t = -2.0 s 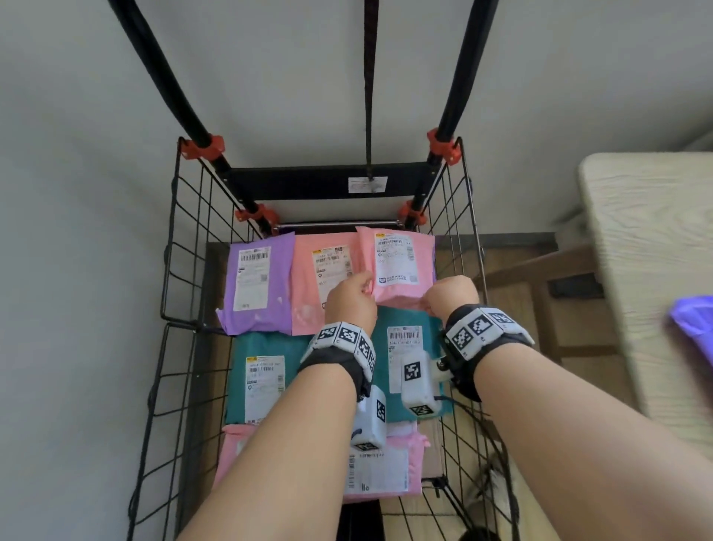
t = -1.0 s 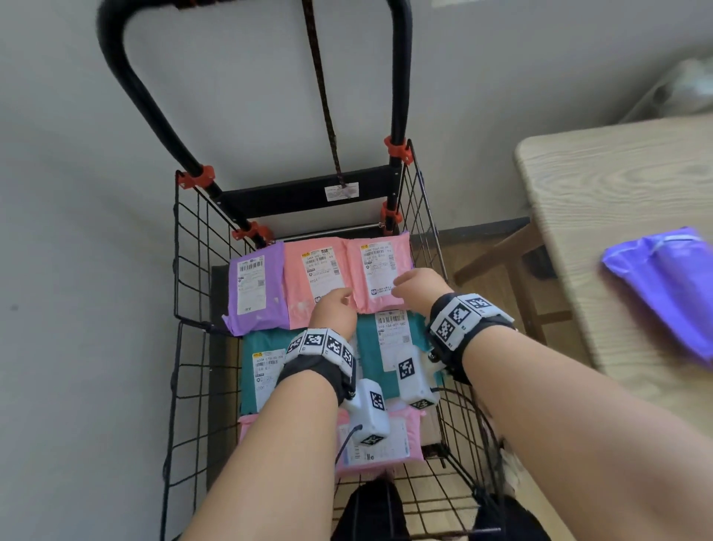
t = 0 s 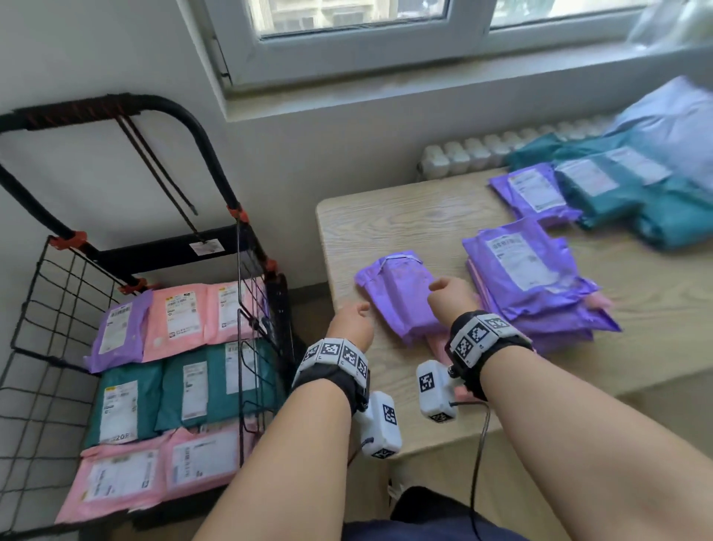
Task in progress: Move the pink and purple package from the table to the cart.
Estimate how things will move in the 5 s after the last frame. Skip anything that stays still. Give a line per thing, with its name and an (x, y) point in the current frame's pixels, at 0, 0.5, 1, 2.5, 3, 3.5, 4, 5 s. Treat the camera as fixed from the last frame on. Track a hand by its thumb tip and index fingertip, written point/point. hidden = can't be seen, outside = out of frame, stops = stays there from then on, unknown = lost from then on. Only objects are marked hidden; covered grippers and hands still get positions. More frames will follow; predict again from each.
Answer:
purple package: (401, 293) (401, 292) (376, 280) (134, 351) (128, 377) (133, 380) (112, 400) (100, 405)
left hand: (362, 319)/(369, 304) (411, 335)/(402, 320) (368, 291)/(371, 285) (38, 361)/(55, 359) (9, 394)/outside (83, 440)/(87, 444) (45, 453)/(57, 455) (103, 396)/(123, 388)
right hand: (434, 301)/(423, 290) (454, 310)/(445, 297) (429, 279)/(412, 271) (90, 372)/(90, 349) (130, 354)/(122, 361) (126, 380)/(113, 377) (107, 411)/(121, 410) (180, 362)/(187, 361)

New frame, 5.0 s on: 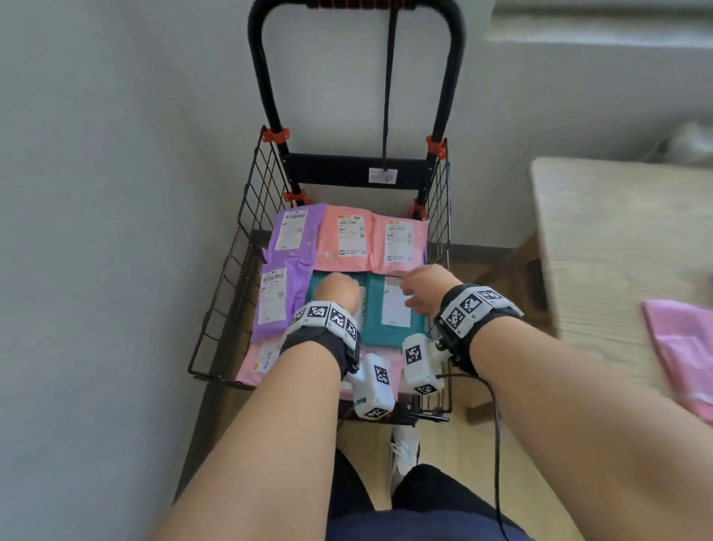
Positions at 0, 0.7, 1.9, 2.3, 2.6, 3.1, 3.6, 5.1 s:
pink package: (683, 351) (683, 351) (691, 322) (637, 316) (527, 307) (384, 291) (354, 313) (339, 304)
left hand: (342, 294)/(348, 291) (552, 304)/(547, 309) outside/(701, 318) (676, 266)/(655, 305) (536, 307)/(512, 300) (345, 305)/(347, 312) (330, 298)/(319, 281) (306, 323)/(308, 313)
right hand: (404, 285)/(402, 285) (626, 340)/(619, 333) outside (709, 308)/(693, 299) (599, 289)/(595, 298) (428, 286)/(444, 243) (361, 293)/(373, 305) (350, 310)/(347, 304)

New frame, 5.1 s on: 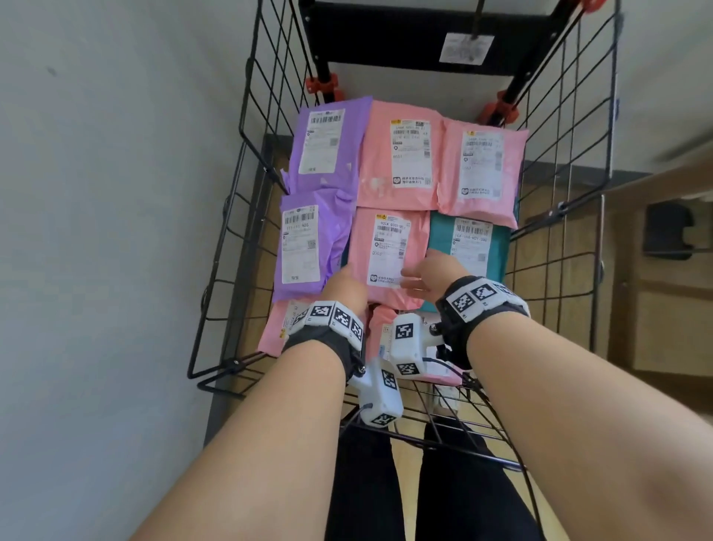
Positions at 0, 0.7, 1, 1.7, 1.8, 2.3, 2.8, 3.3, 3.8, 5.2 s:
purple package: outside outside outside outside outside outside outside outside (644, 217) (464, 269)
left hand: (350, 289)/(351, 271) (512, 273)/(507, 229) (698, 263)/(688, 227) outside outside outside outside outside (620, 326)/(621, 280) (423, 296)/(429, 299)
right hand: (411, 271)/(406, 261) (604, 247)/(580, 252) outside outside outside outside outside outside outside (500, 301)/(501, 302)

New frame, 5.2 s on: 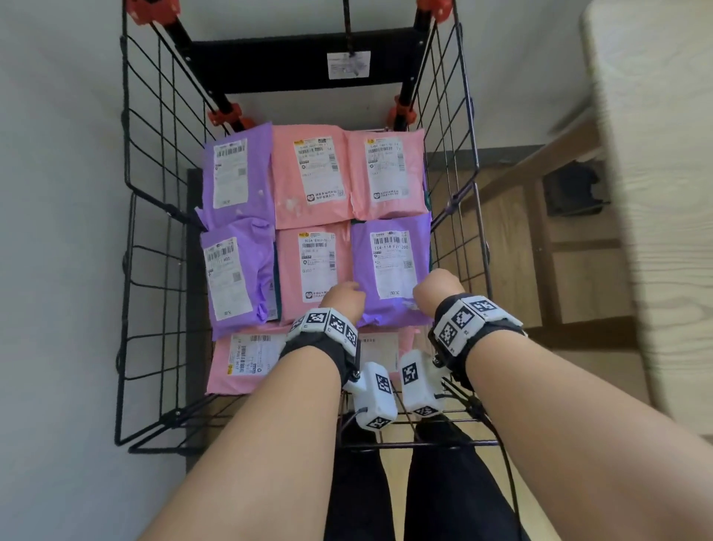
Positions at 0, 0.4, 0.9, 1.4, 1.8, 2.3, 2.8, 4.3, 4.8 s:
purple package: outside outside outside outside outside outside outside (276, 294) (248, 345)
left hand: (356, 302)/(364, 303) (364, 288)/(366, 275) (399, 252)/(399, 239) (634, 213)/(651, 210) outside outside outside (299, 368)/(298, 363) unknown
right hand: (425, 292)/(429, 292) (431, 286)/(429, 278) (464, 251)/(450, 246) outside/(712, 235) outside outside outside (339, 286)/(309, 283) (287, 327)/(271, 333)

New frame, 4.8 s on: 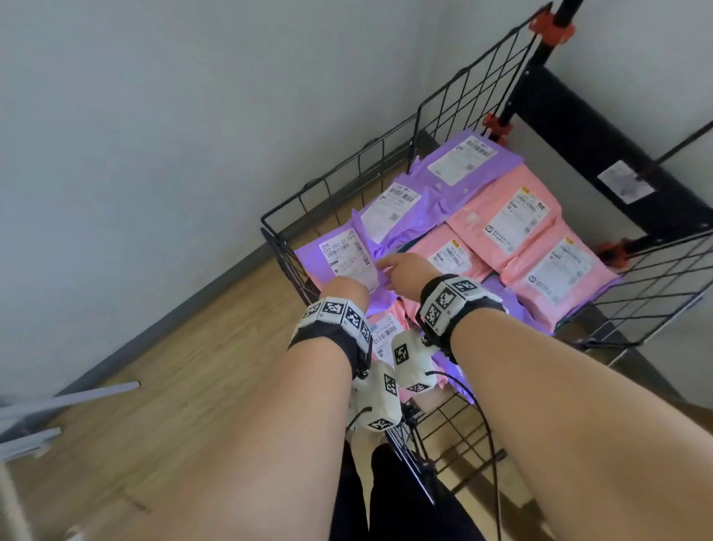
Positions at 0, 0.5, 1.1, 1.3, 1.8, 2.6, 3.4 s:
right hand: (393, 277)/(378, 269) (397, 276)/(382, 265) (466, 289)/(458, 275) (539, 322)/(527, 304) outside outside outside

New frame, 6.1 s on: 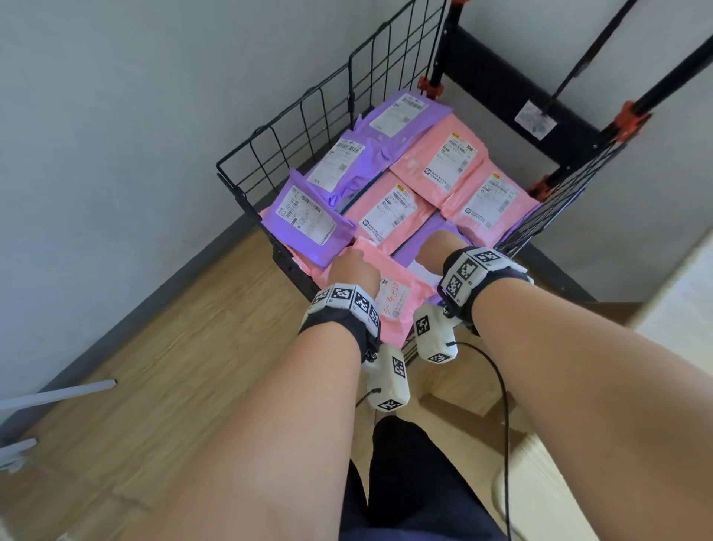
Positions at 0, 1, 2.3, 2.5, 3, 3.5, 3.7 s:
purple package: outside outside outside outside outside (682, 434) (565, 333)
left hand: (359, 272)/(360, 258) (617, 378)/(608, 371) outside outside/(701, 477) outside (543, 298)/(510, 276) (443, 271)/(447, 288)
right hand: (428, 266)/(431, 263) (697, 453)/(698, 439) outside outside outside (684, 385)/(669, 376) (592, 318)/(576, 318)

